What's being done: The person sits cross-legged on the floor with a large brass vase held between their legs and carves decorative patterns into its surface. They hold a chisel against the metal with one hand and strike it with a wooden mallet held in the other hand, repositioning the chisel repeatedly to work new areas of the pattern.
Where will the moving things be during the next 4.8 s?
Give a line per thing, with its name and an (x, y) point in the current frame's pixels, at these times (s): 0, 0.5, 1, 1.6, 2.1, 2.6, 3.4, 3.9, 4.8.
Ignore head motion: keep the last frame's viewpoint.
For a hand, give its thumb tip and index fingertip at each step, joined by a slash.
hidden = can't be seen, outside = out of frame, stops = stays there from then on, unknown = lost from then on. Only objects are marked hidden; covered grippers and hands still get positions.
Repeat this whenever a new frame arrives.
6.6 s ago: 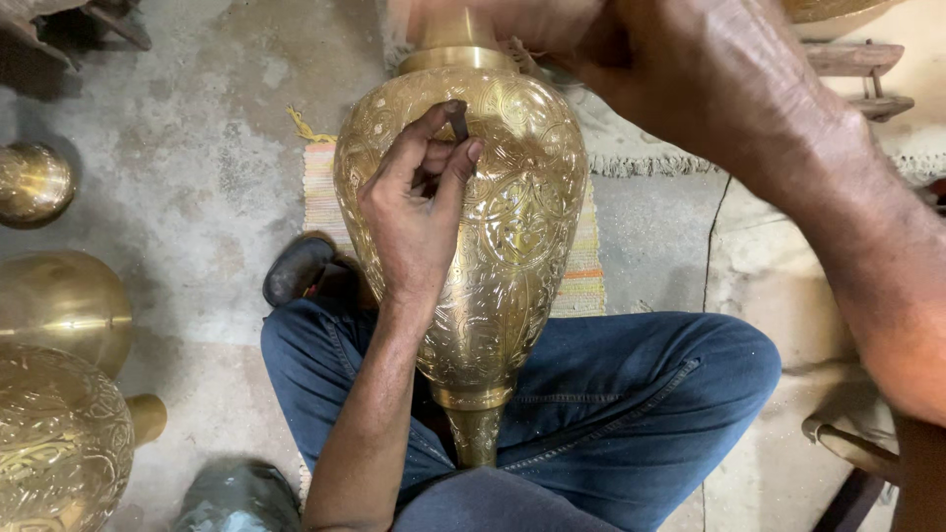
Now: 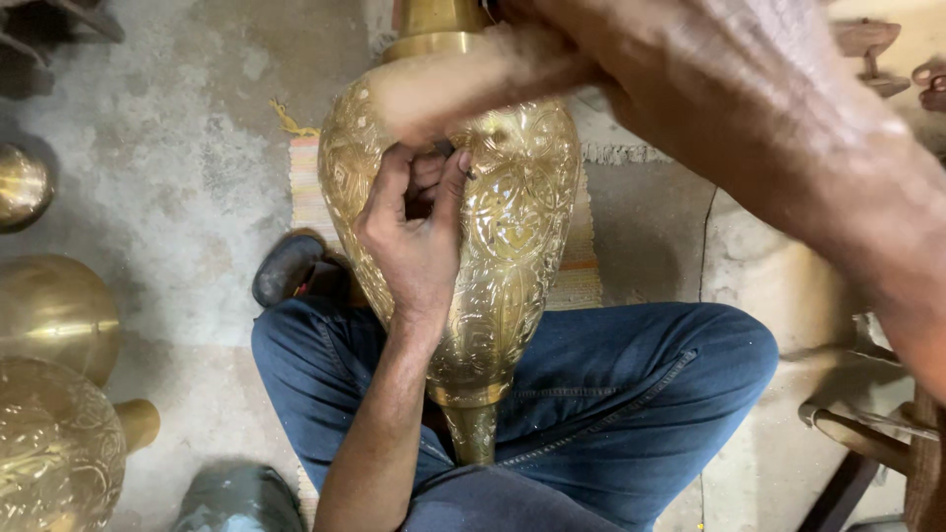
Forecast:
small dark metal chisel: (449, 151) (444, 148) (447, 149) hidden hidden (445, 175) (450, 171) (452, 175) hidden
wooden stick mallet: hidden hidden hidden (540, 92) (535, 96) (526, 81) (634, 30) (535, 99) (555, 119)
left hand: (463, 160)/(430, 136) (460, 163)/(434, 137) (464, 162)/(434, 135) (462, 175)/(437, 158) (457, 185)/(430, 161) (457, 185)/(433, 165) (461, 188)/(437, 161) (464, 185)/(441, 164) (466, 189)/(448, 165)

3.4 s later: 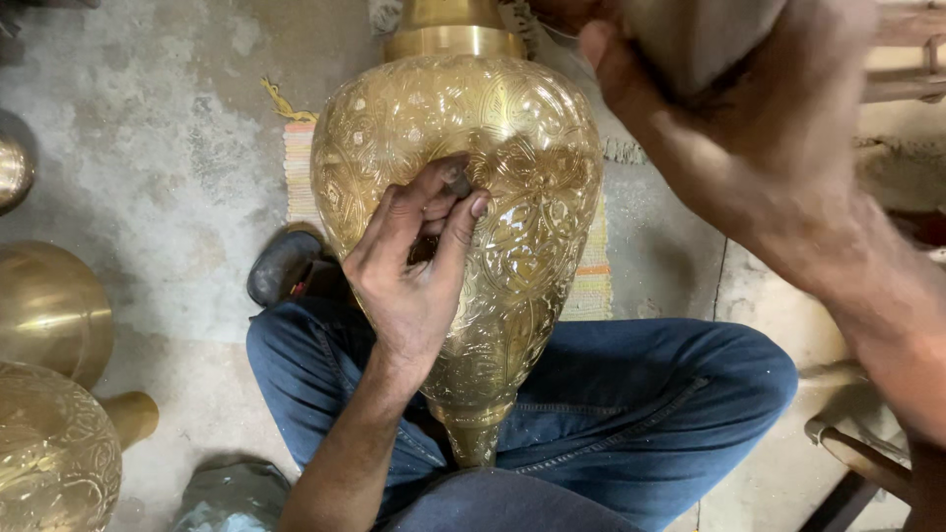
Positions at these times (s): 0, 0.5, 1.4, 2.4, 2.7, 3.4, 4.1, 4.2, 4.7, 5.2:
wooden stick mallet: (695, 41) (565, 112) (586, 135) (589, 134) (645, 75) (590, 141) (606, 99) (598, 130) (599, 151) (600, 173)
left hand: (473, 203)/(447, 173) (477, 201)/(451, 178) (478, 205)/(459, 179) (482, 202)/(467, 172) (480, 206)/(465, 170) (481, 204)/(467, 167) (482, 204)/(470, 172) stops
right hand: (579, 78)/(612, 53) (608, 91)/(613, 51) (621, 94)/(633, 83) (623, 123)/(628, 78) (617, 113)/(640, 69) (644, 142)/(651, 98) (634, 129)/(668, 80) (646, 124)/(662, 87) (651, 137)/(659, 117) (622, 168)/(655, 151)

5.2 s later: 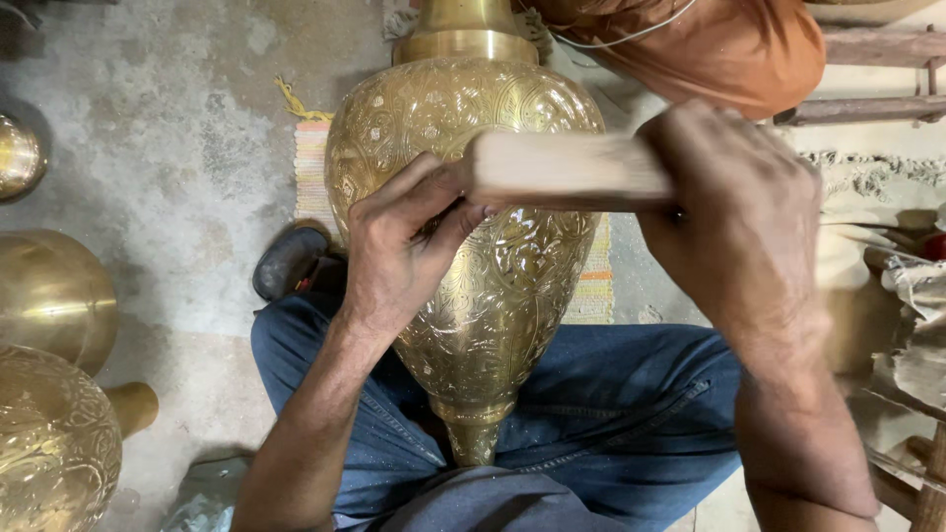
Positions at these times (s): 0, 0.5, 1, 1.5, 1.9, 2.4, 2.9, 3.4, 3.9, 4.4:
small dark metal chisel: hidden (497, 180) (499, 184) (503, 184) (506, 184) (508, 201) (495, 166) (489, 168) (483, 166) (477, 163)
wooden stick mallet: (609, 171) (647, 155) (663, 129) (603, 184) (640, 132) (619, 207) (606, 191) (625, 113) (624, 122) (715, 91)
left hand: (490, 208)/(486, 171) (490, 212)/(492, 170) (486, 213)/(495, 173) (491, 213)/(502, 169) (491, 214)/(502, 171) (499, 224)/(509, 186) (498, 201)/(493, 158) (493, 194)/(484, 157) (486, 184)/(469, 150) (486, 186)/(470, 155)
right hand: (630, 168)/(663, 151) (642, 162)/(660, 151) (635, 180)/(663, 151) (635, 179)/(670, 157) (635, 190)/(662, 166) (654, 223)/(677, 205) (629, 229)/(650, 201) (664, 135)/(663, 68) (662, 107)/(678, 66) (638, 100)/(673, 88)

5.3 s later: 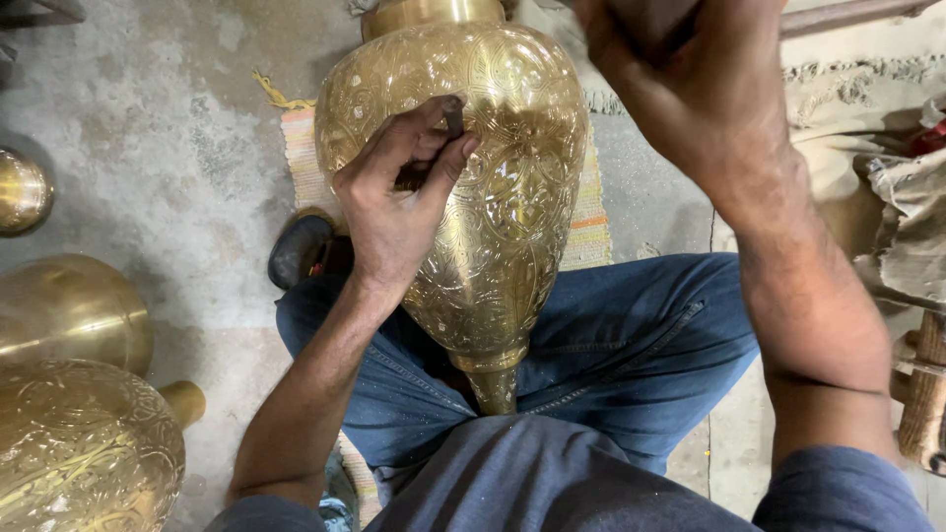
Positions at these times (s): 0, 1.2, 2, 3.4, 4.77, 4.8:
wooden stick mallet: (658, 21) (626, 55) (607, 48) (717, 32) (646, 55) (639, 62)
right hand: (612, 25)/(617, 21) (596, 86)/(610, 70) (603, 76)/(628, 72) (645, 35)/(664, 47) (580, 96)/(616, 74) (576, 94)/(617, 70)

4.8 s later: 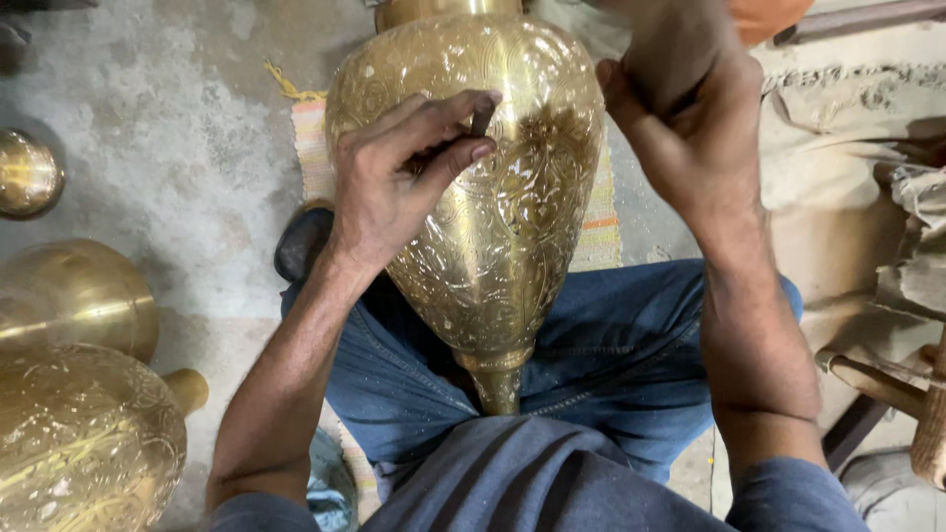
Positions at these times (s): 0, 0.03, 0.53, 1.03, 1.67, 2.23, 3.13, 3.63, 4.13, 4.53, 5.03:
small dark metal chisel: (480, 120) (481, 119) (484, 122) (489, 121) (492, 123) (494, 121) (498, 123) stops
wooden stick mallet: (673, 52) (665, 59) (658, 68) (657, 76) (651, 110) (709, 81) (611, 127) (615, 126) (617, 136) (657, 137) (665, 135)
left hand: (481, 152)/(476, 113) (481, 151)/(476, 109) (481, 154)/(476, 108) (490, 151)/(490, 109) (487, 155)/(495, 102) (488, 155)/(499, 102) (487, 156)/(501, 103) (487, 157)/(507, 103) stops
right hand: (601, 93)/(641, 71) (597, 91)/(642, 67) (604, 97)/(634, 46) (606, 105)/(628, 100) (618, 112)/(634, 107) (629, 118)/(649, 105) (626, 130)/(633, 122) (627, 128)/(642, 99) (623, 139)/(636, 126) (631, 141)/(635, 142) (632, 147)/(647, 139)

